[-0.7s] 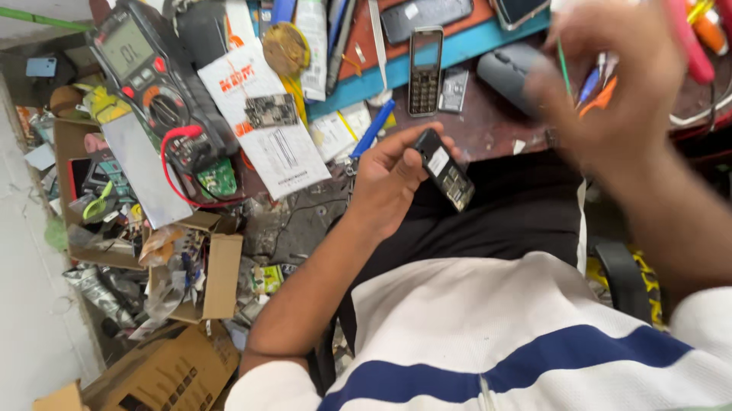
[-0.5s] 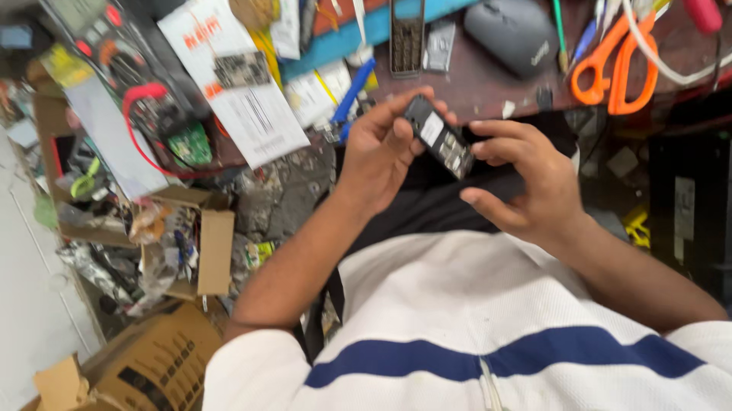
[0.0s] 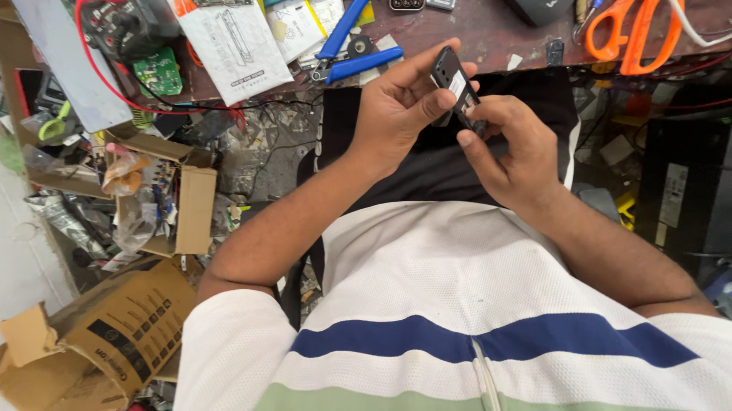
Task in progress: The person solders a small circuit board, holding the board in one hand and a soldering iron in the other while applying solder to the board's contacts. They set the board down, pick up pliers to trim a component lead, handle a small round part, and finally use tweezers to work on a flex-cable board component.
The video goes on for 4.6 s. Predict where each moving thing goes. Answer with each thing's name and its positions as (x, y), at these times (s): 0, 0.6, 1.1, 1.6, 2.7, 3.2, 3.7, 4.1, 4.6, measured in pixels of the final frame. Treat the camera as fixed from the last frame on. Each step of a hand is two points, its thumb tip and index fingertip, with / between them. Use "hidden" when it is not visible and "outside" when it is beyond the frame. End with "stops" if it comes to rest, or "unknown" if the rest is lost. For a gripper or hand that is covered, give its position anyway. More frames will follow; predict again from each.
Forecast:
phone circuit board with orange flex cable: (464, 103) (456, 102) (452, 93) (451, 103) (461, 155) (470, 114) (464, 82) (484, 78) (482, 56)
black plastic phone housing frame: (457, 89) (453, 84) (465, 77) (520, 65) (499, 67) hidden hidden hidden hidden
left hand: (446, 97)/(453, 44) (447, 86)/(446, 46) (448, 84)/(449, 43) (441, 88)/(457, 55) (426, 150)/(473, 113) (458, 128)/(465, 90) (459, 105)/(444, 66) (468, 98)/(453, 58) (466, 79)/(445, 33)
right hand: (462, 131)/(473, 110) (469, 116)/(464, 111) (490, 108)/(496, 96) (570, 68)/(556, 77) (527, 72)/(517, 52) unknown

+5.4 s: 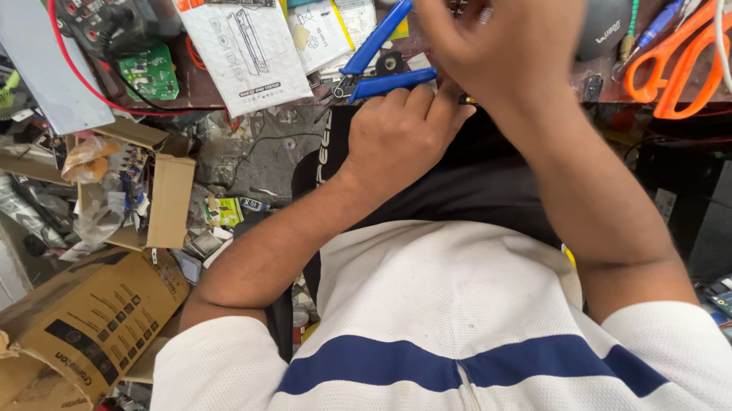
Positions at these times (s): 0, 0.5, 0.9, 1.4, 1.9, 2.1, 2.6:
phone circuit board with orange flex cable: (469, 99) (496, 89) (496, 89) (501, 84) stops
long metal tweezers: hidden (480, 54) (454, 113) (369, 71) (393, 102) (388, 99) (380, 75)
left hand: (469, 108)/(453, 67) (444, 104)/(422, 127) (485, 151)/(481, 136) (440, 88)/(427, 64) (463, 106)/(452, 82) (461, 104)/(450, 80) (458, 88)/(449, 69)

